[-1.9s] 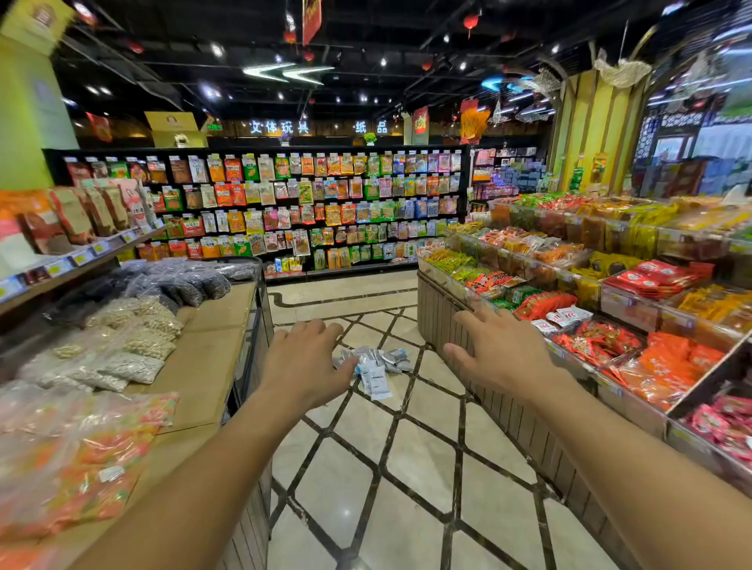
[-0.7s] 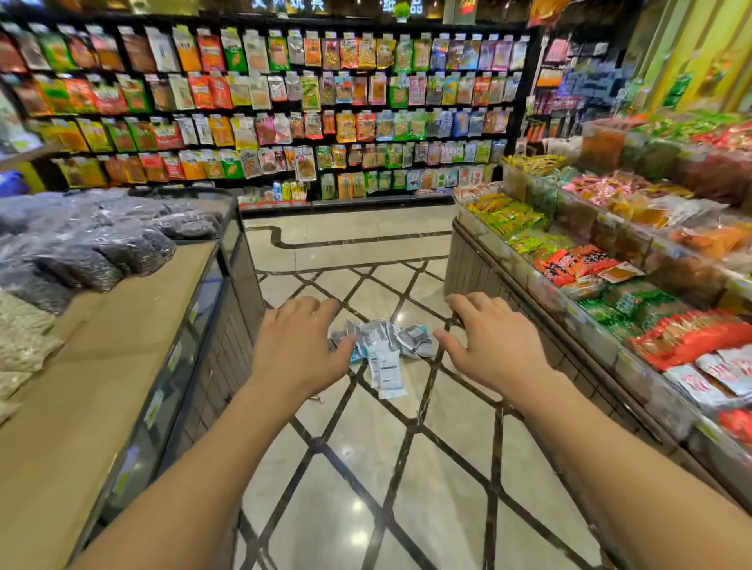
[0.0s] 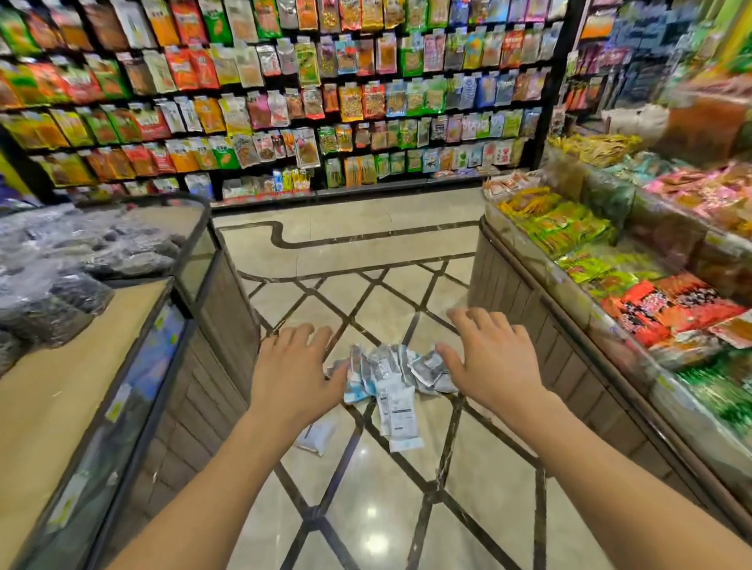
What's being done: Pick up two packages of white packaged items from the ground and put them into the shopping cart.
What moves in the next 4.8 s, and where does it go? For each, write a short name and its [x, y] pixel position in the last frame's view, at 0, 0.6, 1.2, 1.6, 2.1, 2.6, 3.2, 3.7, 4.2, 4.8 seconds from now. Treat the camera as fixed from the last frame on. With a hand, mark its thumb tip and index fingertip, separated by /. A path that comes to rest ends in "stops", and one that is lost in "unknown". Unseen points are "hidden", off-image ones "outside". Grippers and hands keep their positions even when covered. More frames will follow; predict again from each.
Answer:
white package with printed label: [403, 420] [403, 420] [403, 420] [403, 420] [403, 416] [409, 411] [395, 329] [339, 210] [258, 181] outside
white package with printed label: [387, 393] [387, 393] [387, 393] [387, 393] [387, 393] [388, 401] [359, 333] [283, 225] [198, 197] outside
left hand: [345, 366]/[323, 351] [357, 285]/[345, 278] [371, 316]/[362, 314] [384, 374]/[377, 373] [388, 398]/[374, 394] [389, 398]/[389, 398] [360, 325]/[358, 325] [281, 207]/[276, 209] [195, 165]/[179, 169] outside
right hand: [436, 342]/[451, 315] [400, 275]/[409, 263] [397, 321]/[403, 312] [402, 382]/[407, 377] [399, 411]/[416, 401] [403, 400]/[416, 400] [389, 315]/[395, 316] [330, 193]/[338, 194] [232, 150]/[234, 153] outside

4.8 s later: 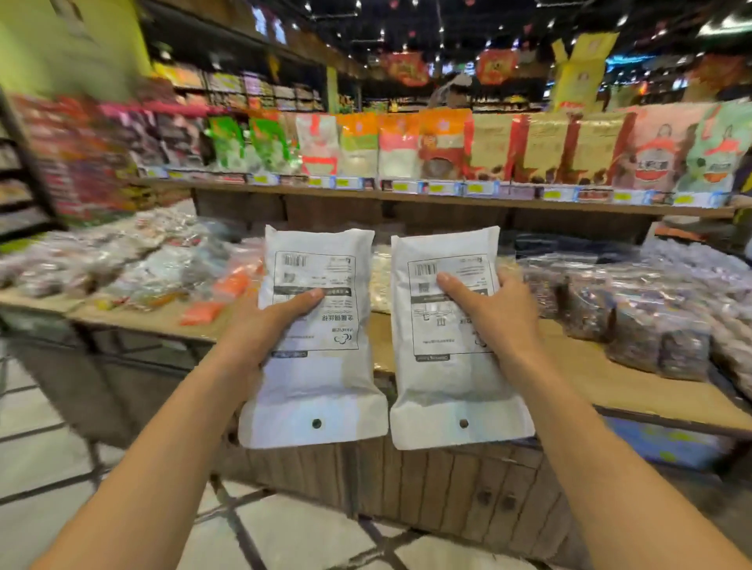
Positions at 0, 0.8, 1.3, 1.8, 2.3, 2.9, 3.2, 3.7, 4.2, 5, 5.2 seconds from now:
white package with printed label: [452, 335] outside outside outside outside outside outside outside outside outside outside
white package with printed label: [315, 335] outside outside outside outside outside outside outside outside outside outside
left hand: [326, 299]/[320, 289] outside outside outside outside outside outside outside outside outside outside
right hand: [438, 279]/[453, 279] outside outside outside outside outside outside outside outside outside outside

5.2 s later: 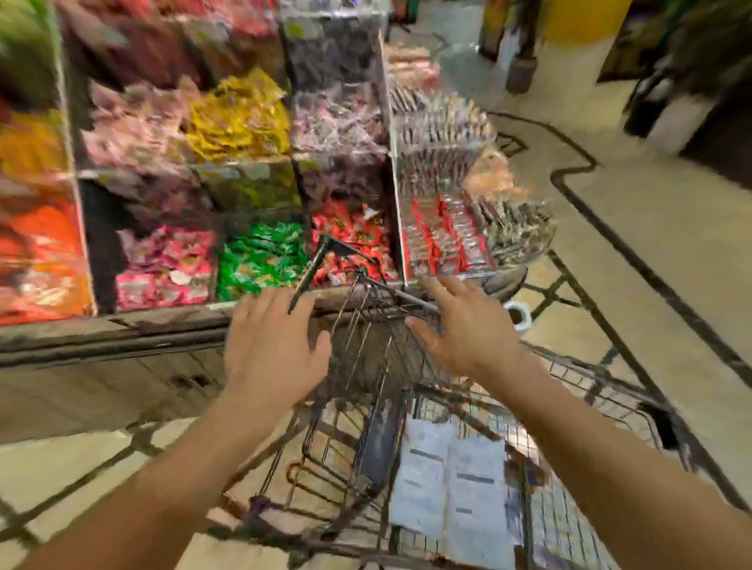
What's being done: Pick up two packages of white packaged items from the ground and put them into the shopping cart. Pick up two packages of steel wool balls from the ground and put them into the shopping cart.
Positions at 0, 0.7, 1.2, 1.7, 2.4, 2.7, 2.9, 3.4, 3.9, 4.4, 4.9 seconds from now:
right hand: [405, 315]/[421, 275] outside unknown

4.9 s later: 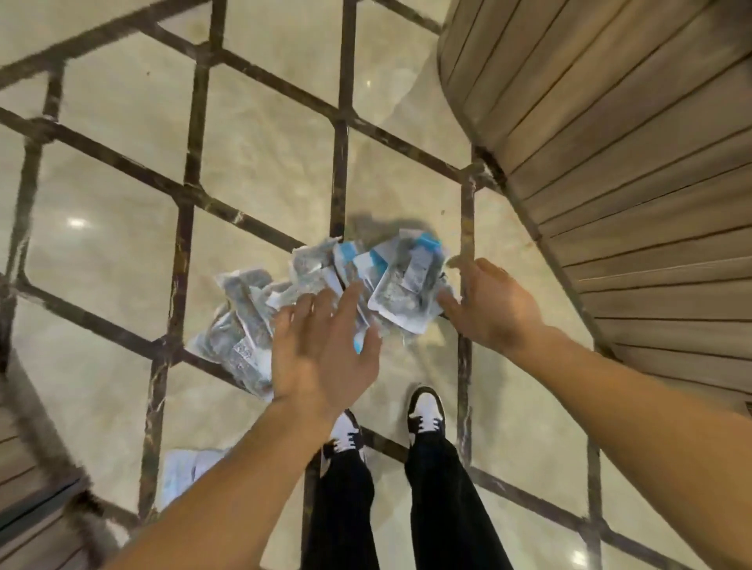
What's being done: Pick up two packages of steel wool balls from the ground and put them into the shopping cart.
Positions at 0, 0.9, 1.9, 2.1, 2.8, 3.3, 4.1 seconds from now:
clear pack of steel wool balls: [410, 281] [424, 277] [458, 300] [470, 295] [471, 205] hidden hidden
white-backed pack of steel wool balls: [439, 306] [439, 306] [417, 266] [425, 273] [327, 210] hidden hidden
left hand: [373, 321]/[351, 279] [387, 287]/[373, 283] [423, 272]/[411, 283] [440, 278]/[420, 272] [345, 201]/[310, 185] unknown
right hand: [440, 289]/[451, 268] [412, 265]/[423, 275] [459, 296]/[454, 293] [473, 297]/[466, 292] [463, 172]/[471, 163] unknown

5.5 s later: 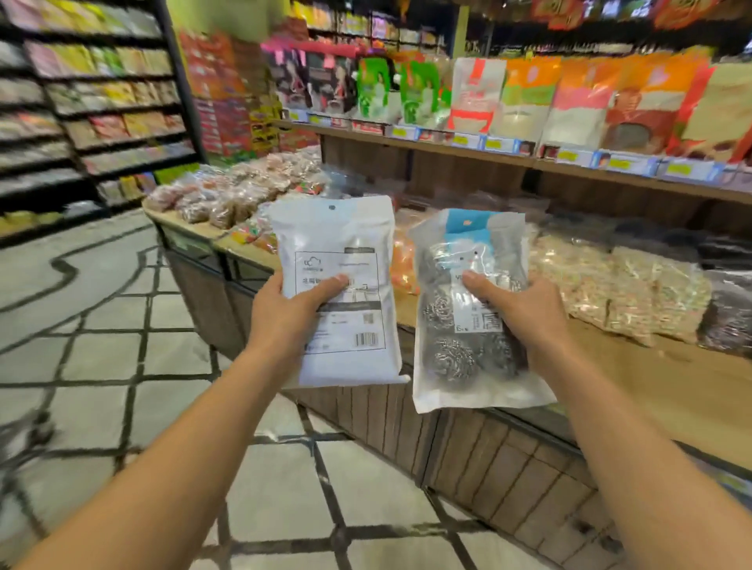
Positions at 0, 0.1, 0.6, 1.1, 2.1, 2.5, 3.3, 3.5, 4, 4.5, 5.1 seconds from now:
clear pack of steel wool balls: [475, 309] [425, 289] [257, 242] [126, 223] outside outside outside outside outside outside outside
white-backed pack of steel wool balls: [338, 290] [300, 275] [139, 246] outside outside outside outside outside outside outside outside
left hand: [344, 279]/[328, 270] [305, 262]/[290, 257] [143, 235]/[126, 238] [2, 228]/outside outside outside outside outside outside outside outside
right hand: [458, 275]/[482, 278] [403, 255]/[431, 254] [228, 211]/[252, 217] [91, 202]/[110, 202] outside outside outside outside outside outside outside

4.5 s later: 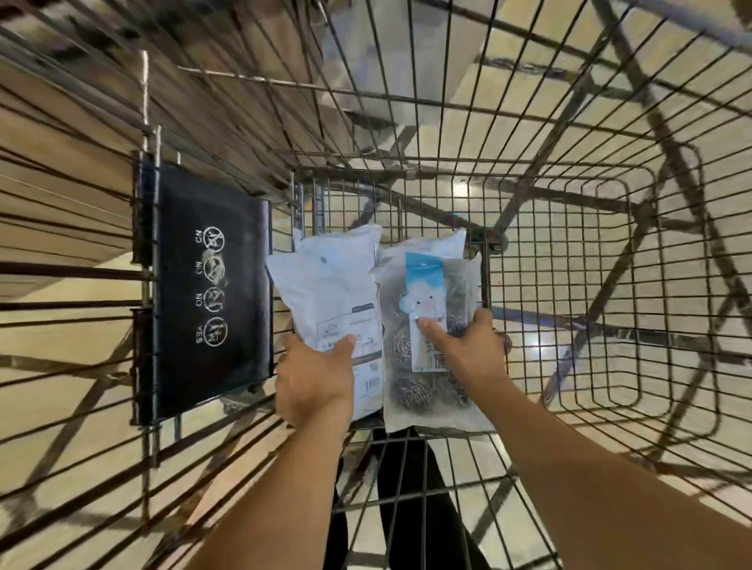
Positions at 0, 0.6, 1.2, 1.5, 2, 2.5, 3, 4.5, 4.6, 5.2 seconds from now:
clear pack of steel wool balls: [431, 341] [455, 418] hidden hidden hidden hidden hidden hidden hidden hidden
white-backed pack of steel wool balls: [337, 323] [259, 367] [259, 367] hidden hidden hidden hidden hidden hidden hidden
left hand: [349, 332]/[305, 343] [230, 349]/[169, 266] unknown
right hand: [421, 325]/[458, 319] [345, 304]/[363, 239] unknown

